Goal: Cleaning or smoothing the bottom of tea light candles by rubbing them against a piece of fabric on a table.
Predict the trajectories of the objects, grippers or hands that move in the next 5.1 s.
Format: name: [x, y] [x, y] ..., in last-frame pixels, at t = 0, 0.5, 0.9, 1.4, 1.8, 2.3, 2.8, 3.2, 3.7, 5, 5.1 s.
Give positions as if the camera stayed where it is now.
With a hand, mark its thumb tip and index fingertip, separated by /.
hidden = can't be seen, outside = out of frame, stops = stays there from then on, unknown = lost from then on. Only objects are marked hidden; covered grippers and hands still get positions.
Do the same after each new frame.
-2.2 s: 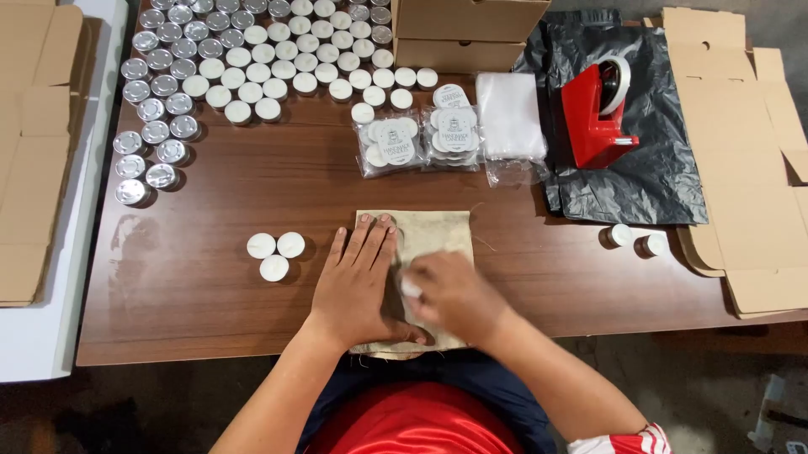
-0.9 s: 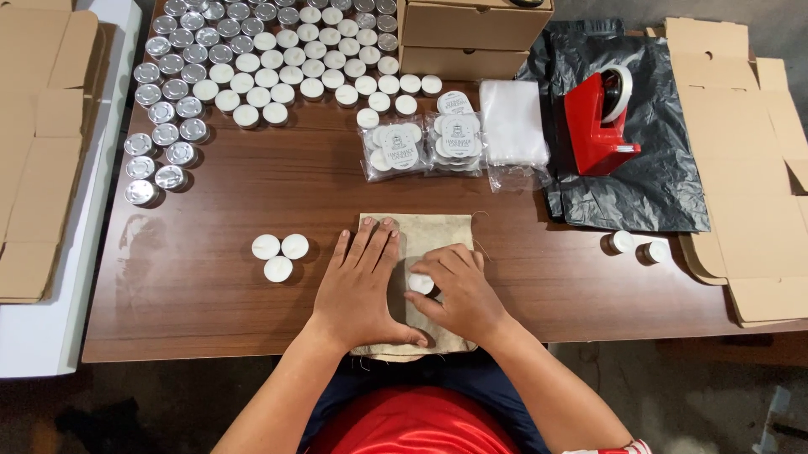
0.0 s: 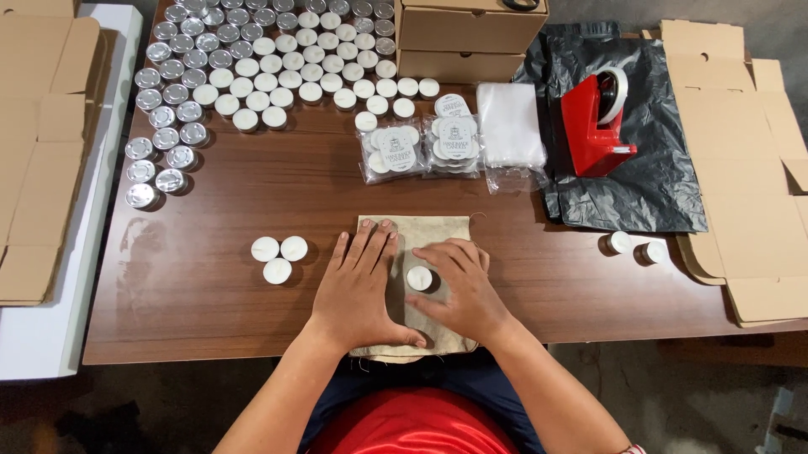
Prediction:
right hand: [412, 299]/[414, 251] [411, 297]/[407, 251] [410, 287]/[410, 258] [412, 304]/[410, 280] [417, 290]/[415, 268] [419, 283]/[408, 268] [414, 291]/[413, 261] [416, 284]/[414, 264] [415, 291]/[420, 264] [414, 274]/[416, 255] [414, 275]/[418, 248]

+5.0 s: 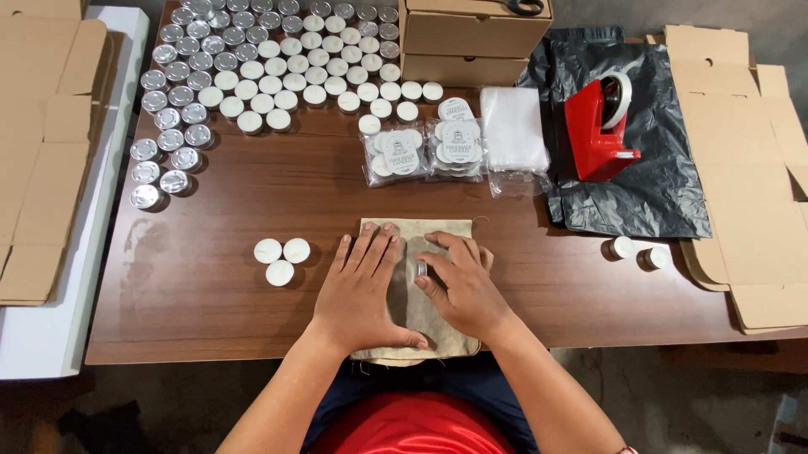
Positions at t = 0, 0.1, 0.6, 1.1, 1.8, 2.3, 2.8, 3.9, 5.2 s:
white tea light candle: [422, 269] [421, 269] [422, 267] [421, 266] [421, 264] [418, 265] [422, 264] [439, 279] [660, 284]
left hand: [428, 353]/[396, 241] [428, 353]/[396, 240] [428, 354]/[396, 241] [428, 354]/[398, 241] [428, 353]/[397, 240] [428, 353]/[397, 242] [426, 350]/[398, 241] [424, 354]/[400, 243] [334, 258]/[332, 236]
right hand: [416, 278]/[418, 259] [416, 279]/[420, 251] [415, 277]/[420, 249] [414, 276]/[420, 257] [415, 273]/[420, 255] [409, 276]/[417, 248] [413, 271]/[418, 244] [427, 298]/[435, 269] [437, 304]/[445, 267]

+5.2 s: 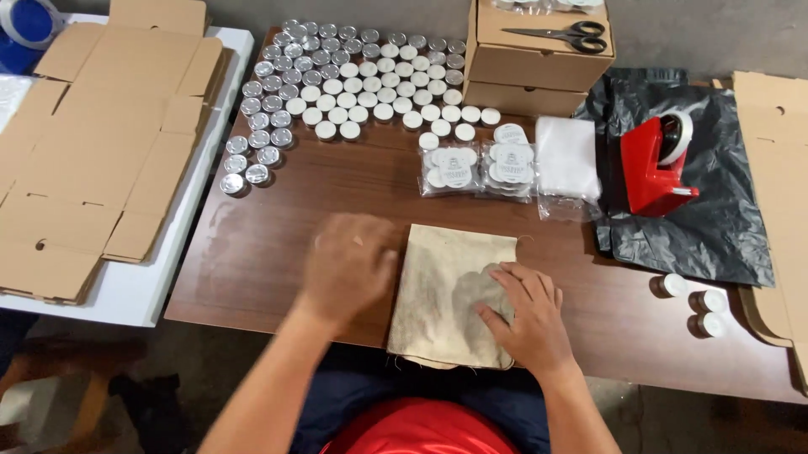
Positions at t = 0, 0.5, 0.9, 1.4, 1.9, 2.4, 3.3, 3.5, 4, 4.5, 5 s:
white tea light candle: hidden [403, 256] [469, 290] [471, 287] [453, 303] [466, 289] [463, 292] [462, 285] [466, 289] [473, 274] [468, 276]
left hand: [389, 250]/[390, 230] [401, 264]/[401, 245] [467, 337]/[456, 257] [463, 352]/[451, 253] [456, 347]/[450, 255] [464, 353]/[450, 254] stops
right hand: [479, 308]/[490, 274] [480, 300]/[498, 269] [485, 299]/[496, 272] [464, 304]/[461, 278] [447, 318]/[440, 298] [462, 300]/[456, 281] [460, 308]/[459, 280] [456, 300]/[460, 277] [462, 301]/[461, 277] [469, 285]/[476, 264] [456, 295]/[467, 265]

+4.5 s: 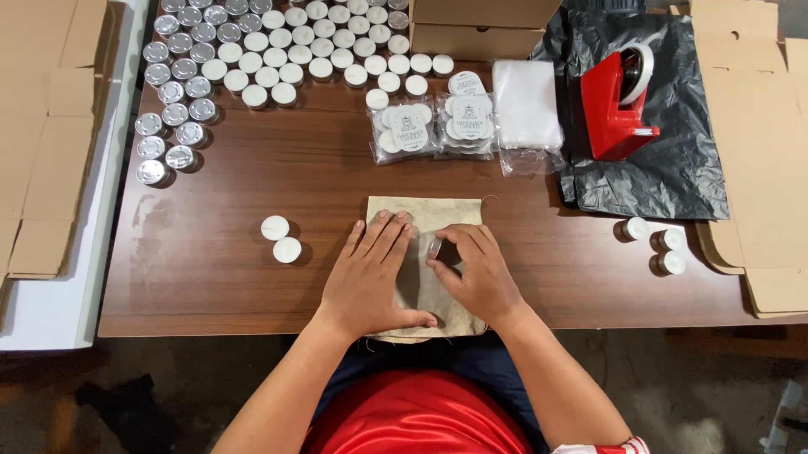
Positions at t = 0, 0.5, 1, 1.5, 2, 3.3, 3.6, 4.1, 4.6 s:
white tea light candle: [434, 248] [430, 250] [428, 251] [428, 253] [426, 254] [424, 265] [426, 263] [427, 264] [430, 259]
right hand: [432, 259]/[437, 237] [419, 272]/[428, 239] [423, 265]/[424, 240] [423, 263]/[425, 245] [419, 263]/[430, 229] [418, 274]/[419, 255] [416, 278]/[419, 247] [416, 282]/[418, 249] [425, 271]/[419, 244]

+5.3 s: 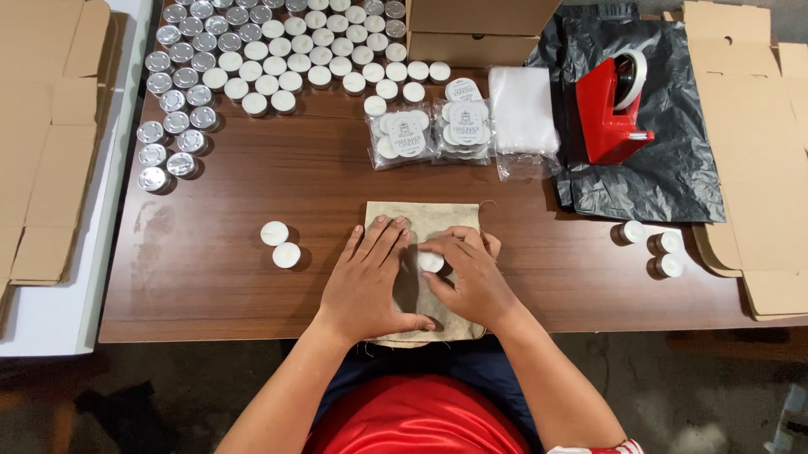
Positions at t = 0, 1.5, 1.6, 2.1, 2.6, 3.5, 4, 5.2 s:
white tea light candle: [431, 260] [646, 255] [641, 253] stops
white tea light candle: [274, 233] [274, 233] [274, 233] [274, 233] [299, 216] [425, 267] [411, 287] [413, 284]
left hand: [431, 333]/[407, 234] [436, 331]/[410, 232] [432, 339]/[410, 238] [243, 240]/[282, 219] [287, 225]/[301, 209] [427, 330]/[403, 235] [415, 322]/[403, 235] [413, 315]/[403, 232]
right hand: [427, 272]/[418, 244] [634, 261]/[639, 261] [623, 257]/[634, 252] [566, 259]/[576, 254] [567, 260]/[577, 252] [423, 284]/[421, 256] [407, 302]/[408, 276] [407, 299]/[409, 271]

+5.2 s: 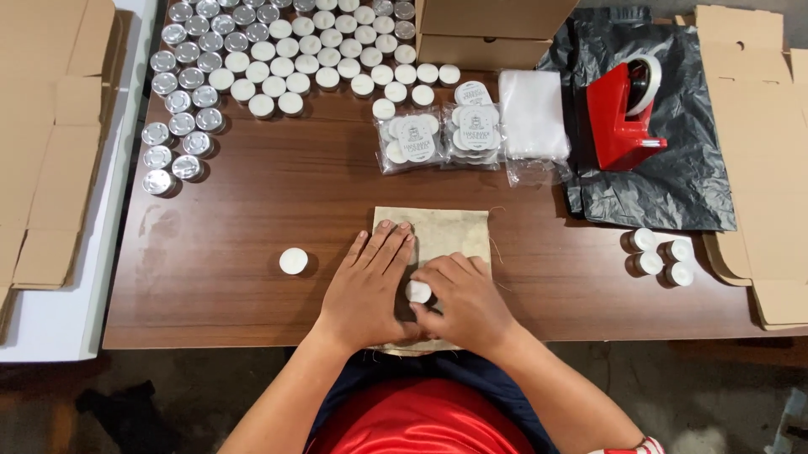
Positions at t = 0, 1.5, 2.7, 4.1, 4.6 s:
white tea light candle: [419, 291] [438, 266] stops
left hand: [420, 323]/[411, 239] [434, 341]/[411, 240] stops
right hand: [414, 306]/[416, 278] [437, 274]/[439, 256] [433, 272]/[435, 239] [432, 274]/[434, 252] [433, 272]/[434, 244]

